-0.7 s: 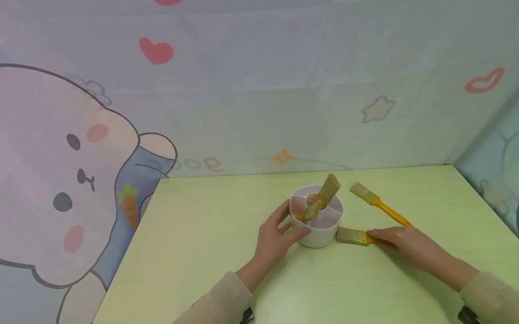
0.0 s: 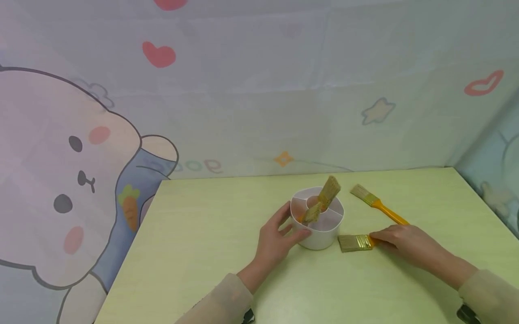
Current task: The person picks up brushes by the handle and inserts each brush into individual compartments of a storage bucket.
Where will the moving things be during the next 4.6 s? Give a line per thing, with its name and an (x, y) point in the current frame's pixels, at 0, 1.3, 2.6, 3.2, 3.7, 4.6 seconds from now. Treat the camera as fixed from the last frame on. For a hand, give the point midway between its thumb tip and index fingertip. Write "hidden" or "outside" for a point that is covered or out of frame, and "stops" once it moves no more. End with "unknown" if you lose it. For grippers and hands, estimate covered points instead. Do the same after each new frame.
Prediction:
yellow-handled paintbrush: (369, 241) (356, 204) (326, 204) (325, 206) (330, 208) (327, 216)
right hand: (366, 236) (352, 206) (325, 207) (322, 210) (325, 211) (327, 213)

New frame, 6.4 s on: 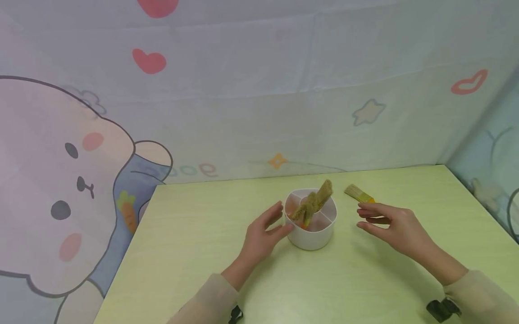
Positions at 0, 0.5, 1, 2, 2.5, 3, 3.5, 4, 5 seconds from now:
left hand: (283, 211) (286, 221) (292, 221) (291, 215) stops
right hand: (351, 214) (357, 213) (358, 212) (368, 200) (364, 198) (361, 200) (364, 203) (365, 203) (368, 205)

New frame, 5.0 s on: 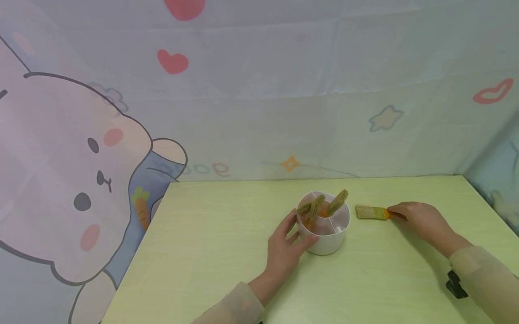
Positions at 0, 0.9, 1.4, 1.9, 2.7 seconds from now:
yellow-handled paintbrush: (387, 214) (372, 198) (354, 202) (342, 210) (340, 215)
right hand: (381, 212) (366, 197) (347, 201) (338, 209) (335, 213)

